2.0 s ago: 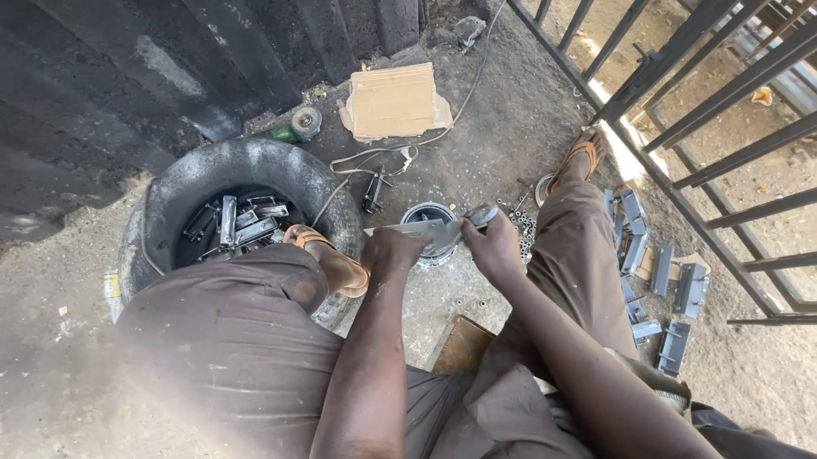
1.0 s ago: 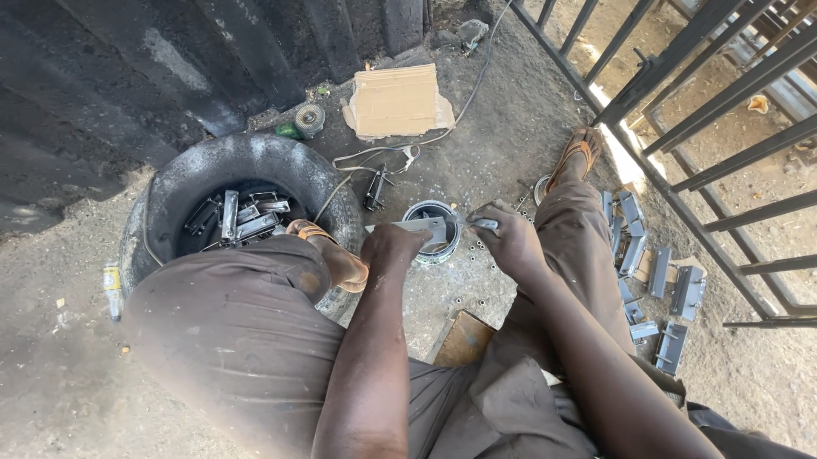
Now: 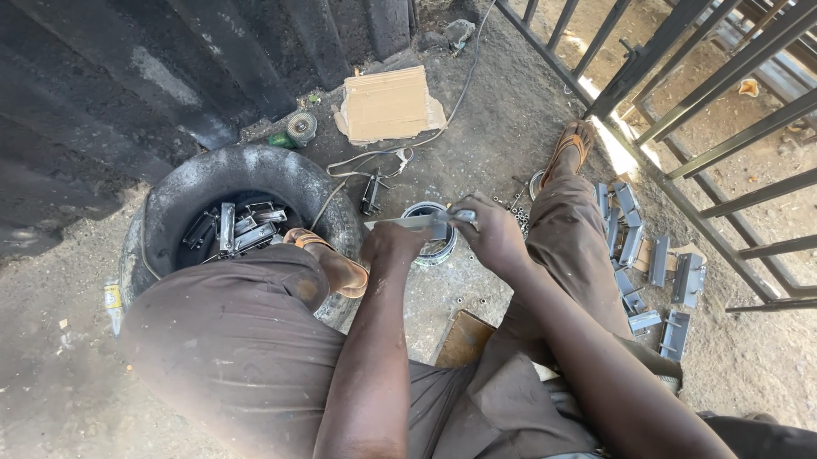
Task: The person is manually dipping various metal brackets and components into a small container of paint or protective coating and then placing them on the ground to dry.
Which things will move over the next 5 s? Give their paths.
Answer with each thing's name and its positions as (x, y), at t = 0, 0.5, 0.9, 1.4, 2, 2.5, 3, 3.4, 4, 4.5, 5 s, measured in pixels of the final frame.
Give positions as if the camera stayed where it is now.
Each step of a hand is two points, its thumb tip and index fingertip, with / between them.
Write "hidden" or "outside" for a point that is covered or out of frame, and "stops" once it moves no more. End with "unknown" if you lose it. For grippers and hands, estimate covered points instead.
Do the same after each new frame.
grey paint-covered paintbrush: (457, 217) (493, 203) (498, 210) (491, 202) (481, 214) (461, 202) (474, 199) (513, 200) (509, 185) (491, 202) (722, 112)
grey painted angle bracket: (411, 226) (414, 213) (411, 207) (417, 204) (408, 211) (407, 215) (409, 213) (402, 177) (382, 153) (408, 171) (446, 151)
left hand: (435, 232)/(393, 238) (428, 220)/(400, 238) (422, 211)/(393, 233) (436, 214)/(398, 233) (424, 222)/(391, 232) (429, 226)/(400, 234) (432, 222)/(388, 223) (403, 182)/(407, 212) (386, 154)/(387, 183) (404, 166)/(417, 196) (442, 148)/(459, 173)
right hand: (448, 222)/(450, 212) (505, 195)/(510, 200) (506, 201)/(514, 204) (504, 195)/(507, 199) (485, 204)/(488, 205) (459, 207)/(462, 194) (476, 197)/(482, 188) (526, 190)/(530, 196) (525, 163)/(519, 173) (504, 183)/(497, 193) (758, 110)/(743, 117)

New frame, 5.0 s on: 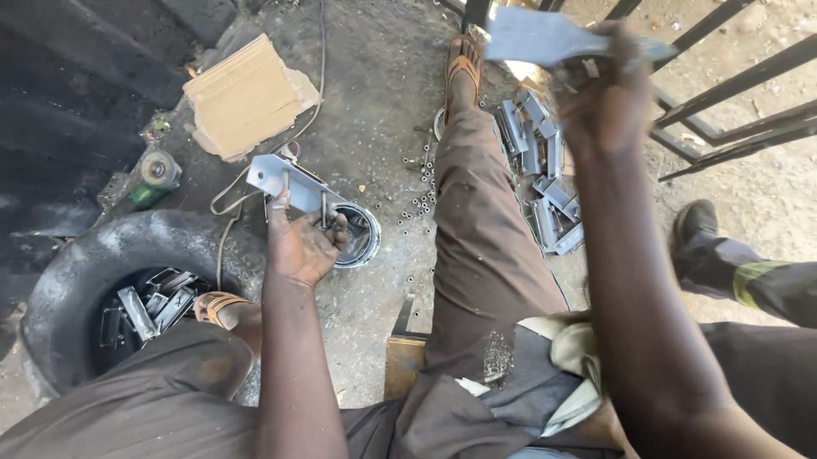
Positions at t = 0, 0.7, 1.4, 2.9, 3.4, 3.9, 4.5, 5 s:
grey paint-covered paintbrush: (572, 43) (397, 157) (444, 171) (384, 216) (375, 219) (371, 218) (391, 215) (393, 174)
grey painted angle bracket: (294, 187) (258, 188) (302, 177) (324, 223) (327, 219) (331, 216) (353, 213) (340, 166)
long metal bolt: hidden hidden (443, 149) (339, 197) (330, 206) (330, 211) (341, 205) (322, 158)
left hand: (285, 190)/(324, 202) (246, 182)/(280, 204) (312, 203)/(277, 182) (343, 270)/(302, 240) (345, 264)/(301, 232) (351, 261)/(311, 232) (359, 262)/(324, 231) (350, 223)/(290, 180)
right hand: (610, 29)/(597, 43) (376, 126)/(375, 136) (433, 170)/(439, 173) (364, 226)/(369, 214) (355, 228)/(362, 217) (356, 225)/(359, 215) (354, 234)/(358, 206) (335, 193)/(351, 172)

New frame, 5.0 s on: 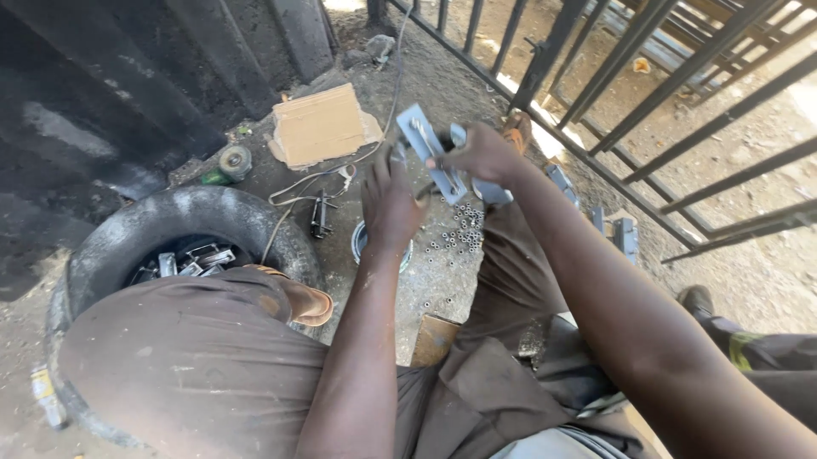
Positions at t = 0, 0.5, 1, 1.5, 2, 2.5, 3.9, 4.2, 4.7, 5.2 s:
grey paint-covered paintbrush: (475, 163) (565, 151) (535, 254) (541, 192) (385, 123) (361, 121) (376, 127) (383, 120) (400, 97) (389, 116)
grey painted angle bracket: (431, 154) (539, 127) (525, 228) (528, 218) stops
steel angle bracket with holes: (320, 214) (320, 214) (320, 214) (320, 214) (320, 211) (346, 224) (343, 154) (352, 149) (346, 139) (356, 146)
left hand: (430, 196)/(398, 150) (407, 183)/(378, 167) (373, 232)/(358, 231) (374, 237)/(360, 237) (334, 207)/(321, 211) (343, 208)/(345, 222) (345, 119)/(338, 134) (358, 121)/(351, 136) (348, 105)/(344, 122) (370, 119)/(366, 118)
right hand: (429, 167)/(440, 158) (536, 123)/(546, 131) (515, 243)/(528, 252) (533, 195)/(532, 204) (371, 128)/(366, 128) (345, 121)/(354, 134) (375, 129)/(374, 128) (380, 119)/(379, 123) (388, 98)/(387, 104) (375, 116)/(383, 116)

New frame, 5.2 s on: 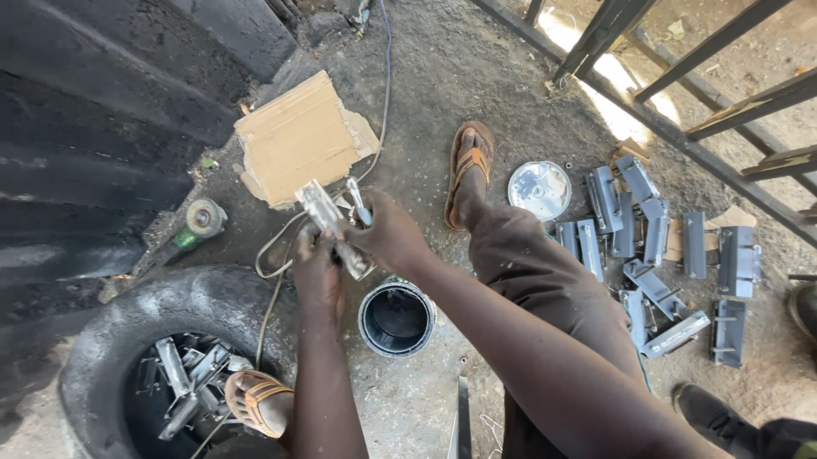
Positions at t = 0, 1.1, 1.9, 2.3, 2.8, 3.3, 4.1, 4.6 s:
grey paint-covered paintbrush: (365, 217) (412, 236) (399, 245) (407, 251) (435, 379) (448, 408) (443, 408) (434, 397)
steel angle bracket with holes: (334, 228) (339, 274) (344, 286) (335, 260) (333, 345) (377, 399) (398, 397) (313, 401)
long metal bolt: (355, 196) (371, 214) hidden hidden (398, 218) stops
left hand: (336, 230)/(331, 223) (335, 272)/(329, 269) (306, 268)/(326, 270) (257, 291)/(300, 299) (335, 355)/(324, 344) (376, 420)/(372, 388) (398, 449)/(398, 420) (320, 430)/(314, 398)
right hand: (342, 229)/(357, 215) (368, 240)/(375, 216) (354, 231)/(359, 235) (367, 208)/(369, 216) (394, 331)/(398, 323) (386, 402)/(389, 332) (412, 357)/(417, 354) (438, 322)/(410, 347)

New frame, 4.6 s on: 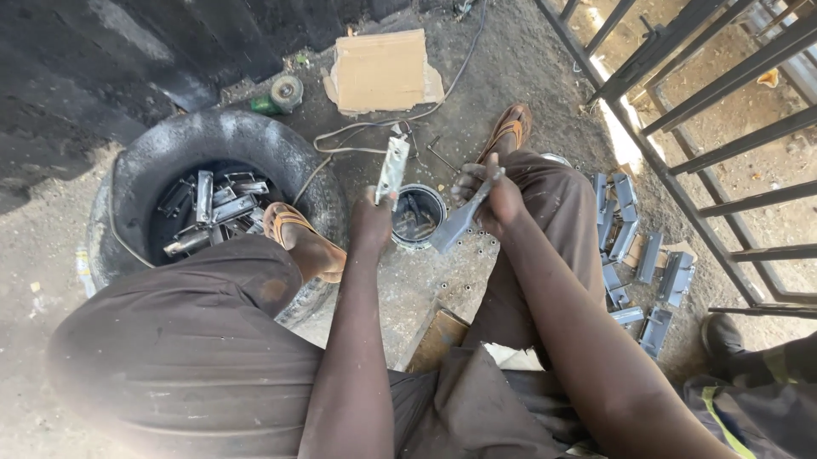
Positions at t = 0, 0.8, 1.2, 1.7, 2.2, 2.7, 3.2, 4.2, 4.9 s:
grey paint-covered paintbrush: (465, 213) (413, 201) (407, 216) (422, 199) (452, 196) (468, 185) (441, 161) (463, 103) (460, 118)
steel angle bracket with holes: (391, 172) (364, 172) (362, 184) (371, 178) (368, 182) (379, 176) (399, 178) (393, 175) (396, 168)
left hand: (387, 193)/(378, 188) (363, 188)/(364, 193) (363, 202)/(366, 209) (370, 196)/(367, 201) (355, 206)/(357, 203) (359, 201)/(359, 194) (380, 207)/(381, 197) (369, 205)/(374, 192) (380, 200)/(385, 189)
right hand: (494, 152)/(464, 169) (409, 201)/(413, 205) (401, 217)/(404, 219) (424, 188)/(427, 197) (479, 184)/(465, 195) (481, 171)/(475, 181) (441, 151)/(448, 154) (461, 90)/(462, 100) (453, 130)/(460, 112)

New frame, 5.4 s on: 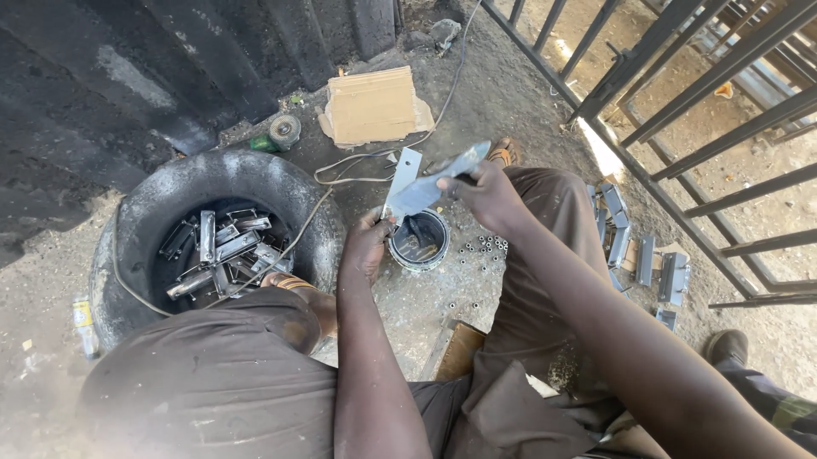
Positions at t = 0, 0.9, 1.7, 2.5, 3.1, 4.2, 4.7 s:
grey paint-covered paintbrush: (438, 182) (482, 136) (456, 178) (493, 135) (476, 153) (458, 187) (477, 176)
steel angle bracket with holes: (402, 184) (410, 194) (413, 188) (427, 194) (417, 180) (415, 162) (409, 165)
left hand: (400, 218)/(402, 206) (390, 215)/(390, 212) (390, 215)/(384, 225) (396, 217)/(390, 229) (391, 209)/(391, 217) (396, 204)/(398, 196) (392, 202)/(393, 198)
right hand: (438, 184)/(438, 174) (483, 135)/(485, 133) (448, 185)/(452, 175) (499, 124)/(497, 129) (473, 165)/(476, 159) (464, 184)/(462, 179) (482, 174)/(479, 167)

